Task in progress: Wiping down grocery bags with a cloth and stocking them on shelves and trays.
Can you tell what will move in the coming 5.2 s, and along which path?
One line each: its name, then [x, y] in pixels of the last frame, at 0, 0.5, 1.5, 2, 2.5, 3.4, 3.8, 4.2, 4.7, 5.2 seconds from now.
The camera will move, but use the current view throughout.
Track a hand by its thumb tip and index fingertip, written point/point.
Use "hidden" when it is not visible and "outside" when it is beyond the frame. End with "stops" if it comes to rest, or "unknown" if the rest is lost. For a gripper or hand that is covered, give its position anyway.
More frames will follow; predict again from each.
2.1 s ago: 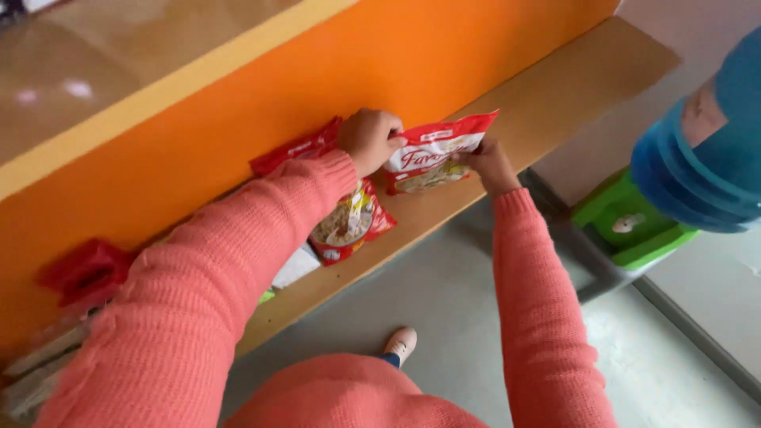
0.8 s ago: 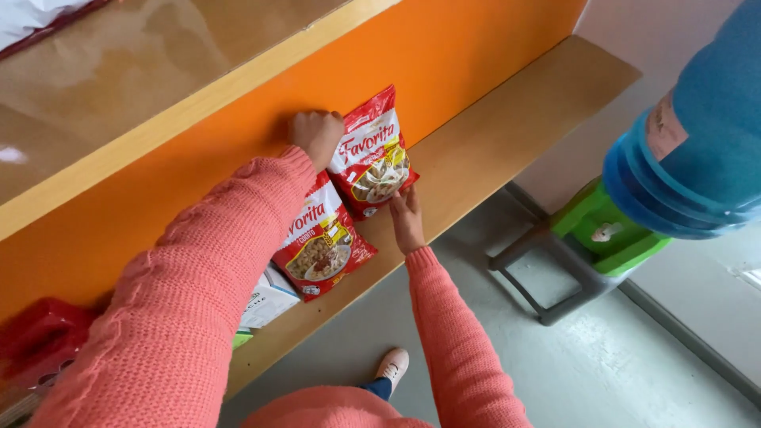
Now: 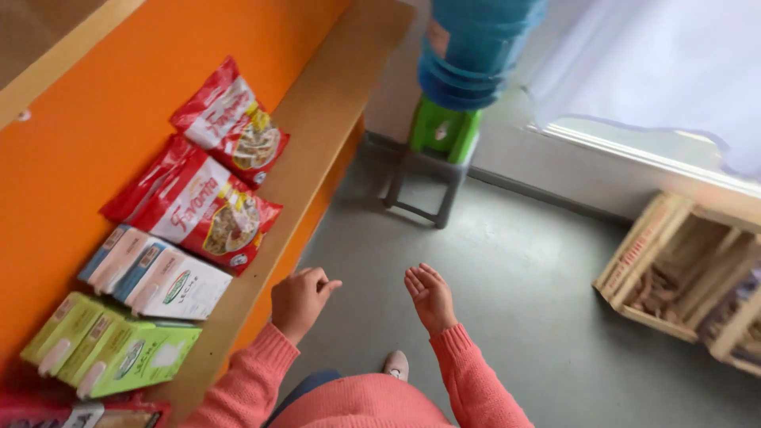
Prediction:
left hand: [337, 284]/[323, 291] [362, 425]/[361, 427] unknown
right hand: [421, 271]/[421, 264] outside unknown

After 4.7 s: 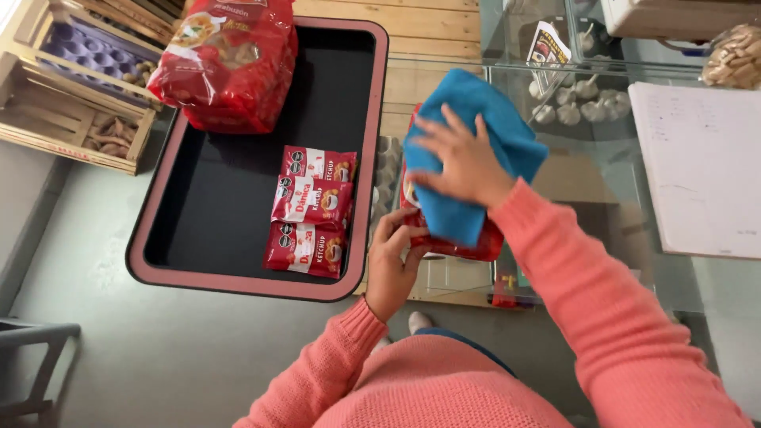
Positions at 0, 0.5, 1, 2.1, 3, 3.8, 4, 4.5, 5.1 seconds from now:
red Verizzia mostachol pasta bag: [452, 214] [437, 176] [485, 178] [469, 217] [440, 187] [465, 195] [469, 194] [505, 196] [479, 181]
blue cleaning cloth: [471, 152] [531, 205] [605, 149] [508, 157] [528, 202] [562, 179] [582, 168] [610, 145] [482, 190]
left hand: [426, 239]/[424, 234] [435, 241]/[439, 234] [517, 242]/[522, 219] [468, 258]/[434, 222] [465, 265]/[440, 236] [500, 276]/[488, 224] [505, 264]/[511, 228] [440, 219]/[455, 230] [444, 237]/[391, 218]
right hand: [403, 181]/[415, 143] [479, 283]/[452, 223] [547, 159]/[539, 143] [439, 143]/[437, 130] [455, 240]/[460, 167] [514, 200]/[508, 149] [529, 184]/[543, 169] [592, 143]/[599, 116] [422, 224]/[419, 200]

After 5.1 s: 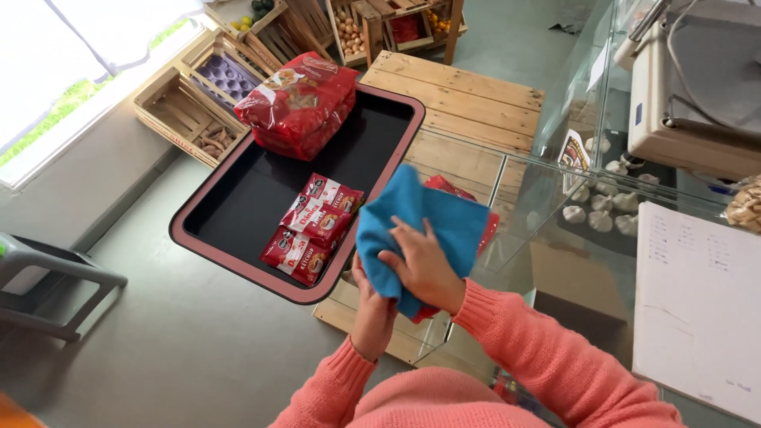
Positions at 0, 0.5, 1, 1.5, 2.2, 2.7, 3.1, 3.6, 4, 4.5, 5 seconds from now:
red Verizzia mostachol pasta bag: [442, 238] [421, 256] [431, 247] [449, 260] [43, 351] outside outside outside outside outside outside
blue cleaning cloth: [419, 235] [473, 206] [570, 234] [584, 227] stops
left hand: [395, 274]/[361, 247] [406, 280]/[376, 248] [398, 275]/[378, 252] [424, 292]/[401, 272] [73, 368]/[112, 323] outside outside outside outside outside outside
right hand: [377, 256]/[386, 237] [441, 205]/[455, 189] [549, 247]/[573, 204] [475, 257]/[452, 248] [148, 345]/[150, 307] outside outside outside unknown

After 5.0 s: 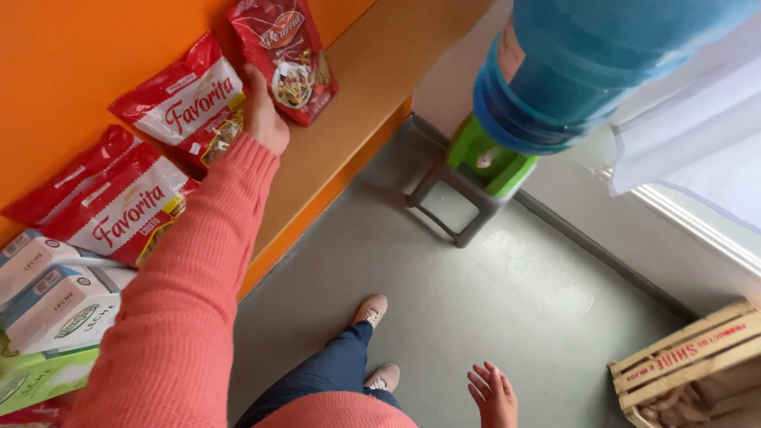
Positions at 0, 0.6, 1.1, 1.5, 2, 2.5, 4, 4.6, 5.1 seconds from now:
red Verizzia mostachol pasta bag: [285, 57] [235, 114] hidden hidden hidden hidden hidden hidden hidden
left hand: [246, 62]/[266, 66] [319, 392]/[322, 384] outside outside unknown
right hand: [496, 369]/[484, 364] outside outside outside outside unknown

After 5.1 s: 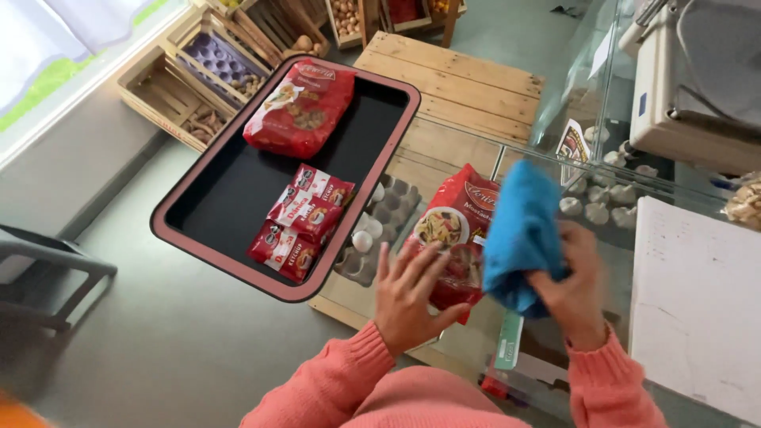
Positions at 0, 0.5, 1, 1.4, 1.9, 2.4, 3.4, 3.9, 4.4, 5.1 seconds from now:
red Verizzia mostachol pasta bag: [455, 240] [453, 251] [466, 232] [460, 238] [477, 247] [456, 234] [461, 237] [454, 252] [458, 253] [449, 224]
blue cleaning cloth: [524, 238] [479, 196] [459, 298] [527, 317] [581, 297] [458, 275] [452, 298] [518, 301] [560, 290] [428, 280]
left hand: [471, 306]/[449, 254] [443, 305]/[413, 247] [424, 286]/[419, 251] [472, 311]/[470, 290] [417, 252]/[423, 262] [430, 306]/[436, 281] [426, 304]/[425, 287] [445, 316]/[456, 301] [389, 266]/[408, 263] [392, 309]/[379, 276]
right hand: [529, 269]/[537, 242] [452, 196]/[469, 171] [446, 321]/[436, 291] [520, 332]/[519, 300] [581, 295]/[586, 324] [450, 311]/[460, 262] [432, 324]/[429, 290] [524, 311]/[528, 273] [560, 301]/[551, 293] [391, 309]/[384, 256]

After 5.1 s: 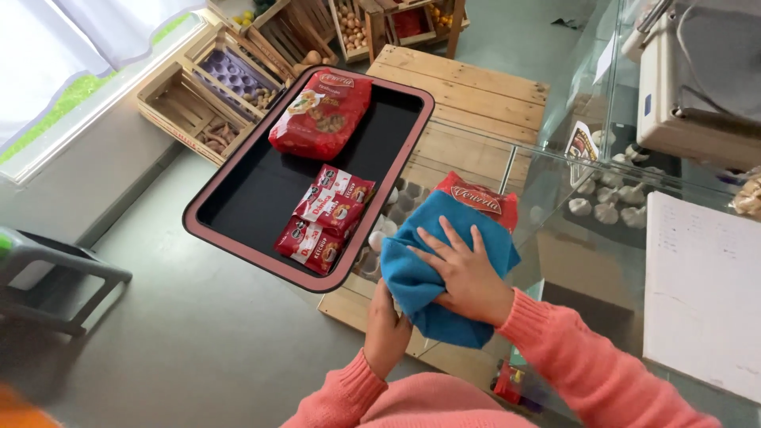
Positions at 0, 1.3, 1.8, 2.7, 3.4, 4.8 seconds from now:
red Verizzia mostachol pasta bag: [467, 214] [459, 250] [475, 259] [72, 306] outside outside
blue cleaning cloth: [447, 269] [587, 233] [587, 233] hidden hidden hidden
left hand: [415, 294]/[402, 263] [412, 266]/[404, 252] [458, 237]/[459, 243] outside/[31, 293] outside outside
right hand: [414, 295]/[406, 245] [560, 255]/[564, 204] [519, 261]/[504, 243] [136, 294]/[141, 246] outside outside

